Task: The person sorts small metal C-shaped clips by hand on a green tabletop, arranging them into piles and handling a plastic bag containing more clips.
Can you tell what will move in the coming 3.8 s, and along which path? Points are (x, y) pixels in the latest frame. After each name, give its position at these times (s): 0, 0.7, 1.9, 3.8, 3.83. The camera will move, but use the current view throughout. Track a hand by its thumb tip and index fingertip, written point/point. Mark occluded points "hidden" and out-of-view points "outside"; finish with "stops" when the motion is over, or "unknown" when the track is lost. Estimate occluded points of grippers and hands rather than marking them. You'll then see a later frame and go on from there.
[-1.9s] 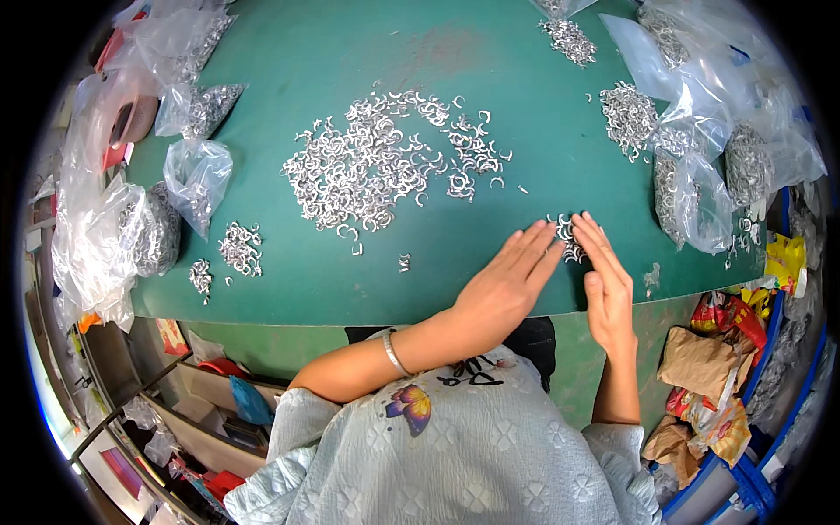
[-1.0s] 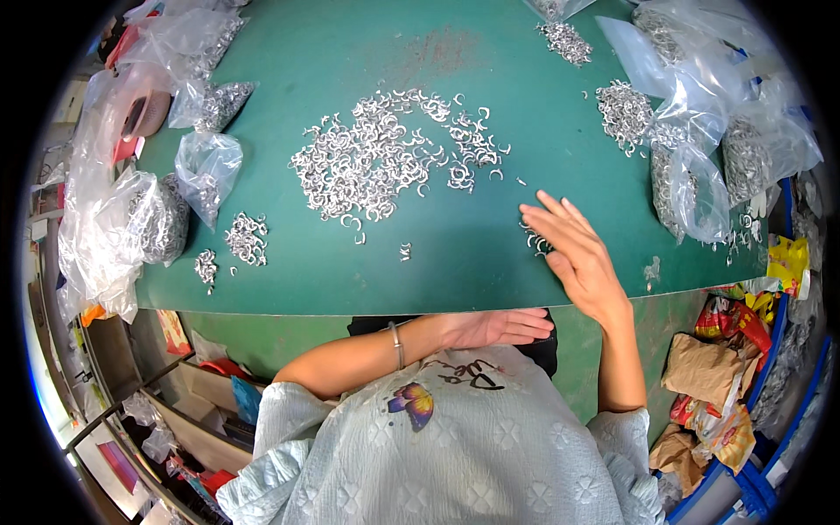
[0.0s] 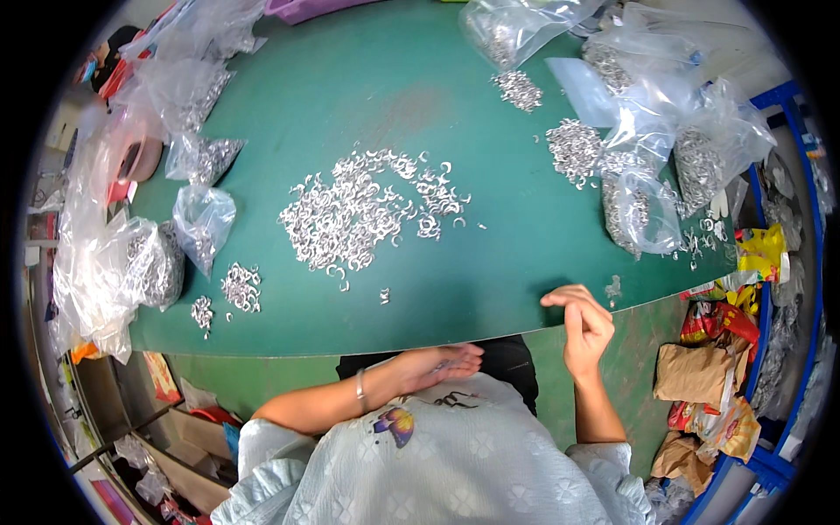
handful of metal C-shaped clips: (446, 365) (429, 358) hidden hidden hidden
left hand: (465, 351)/(480, 354) (441, 325)/(457, 350) (626, 213)/(623, 206) (375, 316)/(370, 297) (377, 313)/(371, 294)
right hand: (563, 302)/(548, 301) (620, 243)/(635, 224) (606, 251)/(612, 236) (464, 293)/(458, 264) (465, 287)/(461, 257)

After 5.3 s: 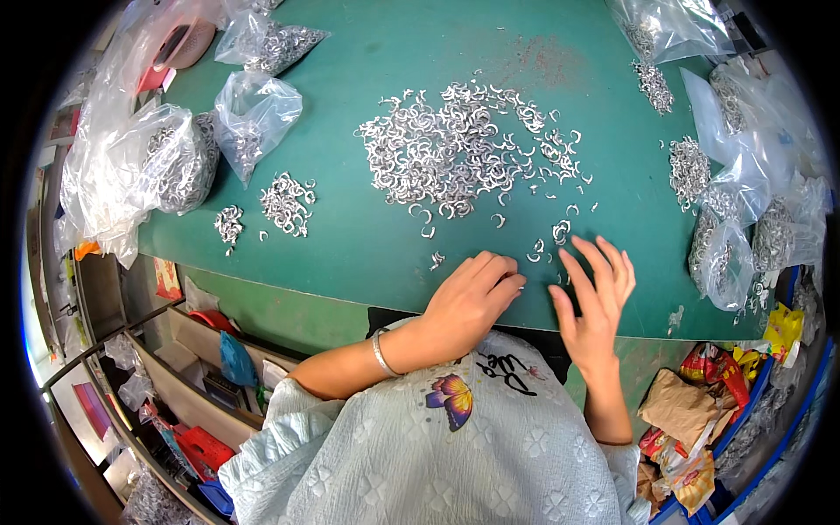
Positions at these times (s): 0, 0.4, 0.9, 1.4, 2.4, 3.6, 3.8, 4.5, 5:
left hand: (512, 297)/(521, 281) (503, 300)/(511, 286) (505, 307)/(520, 291) (510, 289)/(532, 268) (515, 288)/(518, 268) (513, 289)/(520, 280) (516, 293)/(523, 282) (493, 286)/(504, 268) (477, 284)/(491, 269)
right hand: (552, 287)/(561, 254) (545, 295)/(544, 269) (533, 324)/(532, 297) (534, 347)/(541, 303) (613, 300)/(630, 270) (583, 296)/(596, 261) (538, 303)/(551, 250) (535, 321)/(545, 279) (549, 312)/(560, 276)

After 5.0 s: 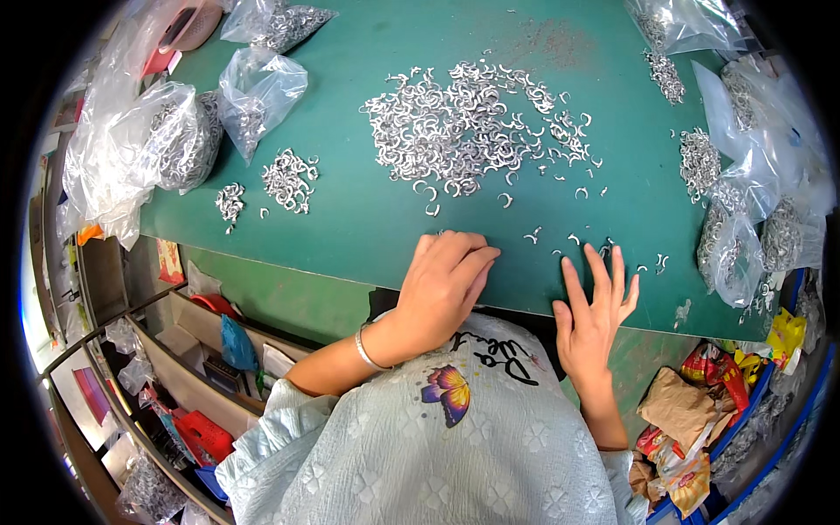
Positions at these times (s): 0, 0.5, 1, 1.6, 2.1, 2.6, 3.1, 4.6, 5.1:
left hand: (481, 267)/(496, 251) (484, 268)/(501, 256) (489, 266)/(507, 253) (501, 271)/(521, 255) (510, 286)/(529, 267) (488, 286)/(509, 270) (468, 273)/(490, 253) stops
right hand: (554, 299)/(567, 262) (590, 294)/(600, 260) (601, 296)/(613, 264) (567, 316)/(592, 271) (518, 324)/(533, 276) (595, 302)/(611, 265) (598, 301)/(611, 267) (565, 301)/(566, 297) (652, 281)/(656, 276)

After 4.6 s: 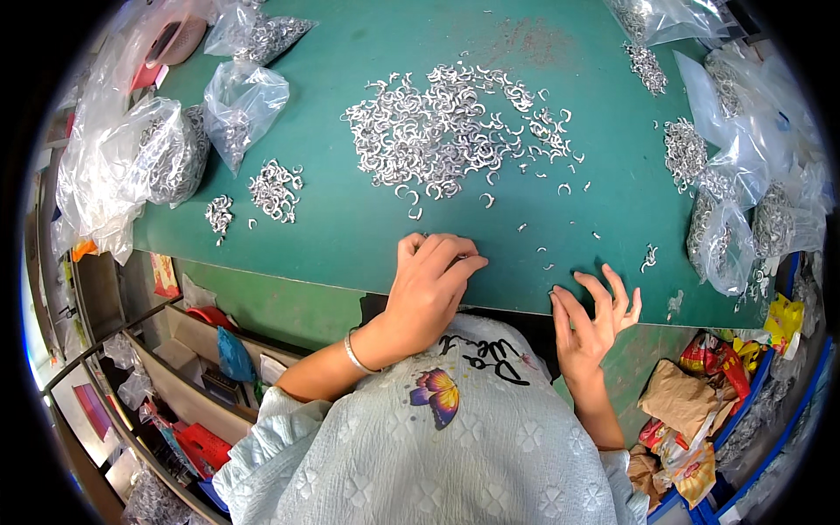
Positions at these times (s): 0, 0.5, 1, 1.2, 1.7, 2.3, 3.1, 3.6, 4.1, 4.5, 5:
few small metal clips: hidden hidden hidden hidden hidden hidden hidden hidden hidden (543, 273) (522, 288)
left hand: (454, 276)/(482, 262) (454, 272)/(480, 257) (469, 275)/(473, 250) (466, 280)/(469, 260) (461, 289)/(466, 278) (297, 210)/(290, 199) (508, 259)/(525, 225) (521, 277)/(540, 257) (516, 283)/(544, 262) (501, 351)/(513, 349) (497, 281)/(534, 306)
right hand: (555, 298)/(555, 294) (642, 273)/(646, 268) (596, 257)/(600, 234) (596, 262)/(602, 240) (545, 275)/(545, 258) (606, 264)/(604, 249) (584, 247)/(590, 212) (607, 225)/(599, 190) (593, 280)/(579, 234) (542, 310)/(548, 250) (503, 362)/(492, 326)

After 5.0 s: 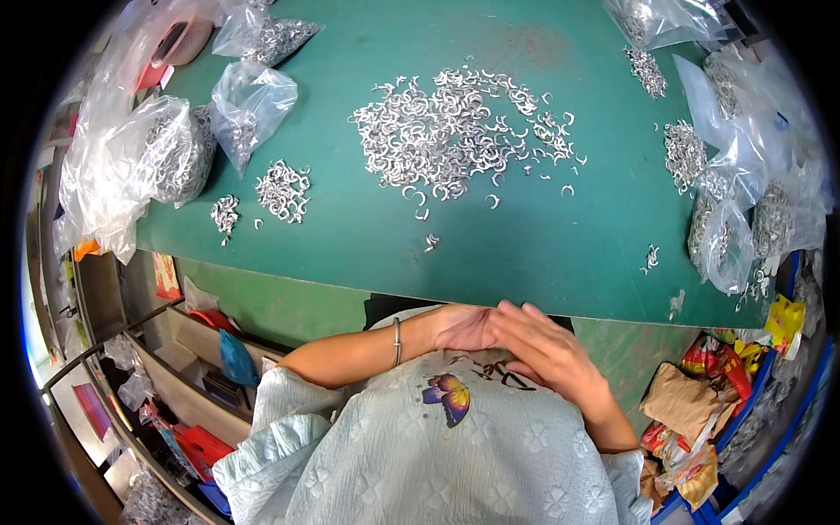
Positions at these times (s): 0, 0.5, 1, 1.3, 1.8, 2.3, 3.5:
few small metal clips: (525, 290) (508, 302) (491, 313) (491, 315) (490, 319) hidden hidden
left hand: (501, 282)/(537, 307) (514, 292)/(537, 307) (512, 282)/(540, 311) (511, 278)/(540, 296) (514, 290)/(541, 313) (507, 293)/(526, 312) (500, 296)/(515, 299)
right hand: (507, 363)/(497, 327) (537, 230)/(546, 183) (530, 270)/(541, 214) (516, 364)/(502, 324) (582, 179)/(588, 170) (566, 179)/(573, 174) (732, 276)/(733, 276)

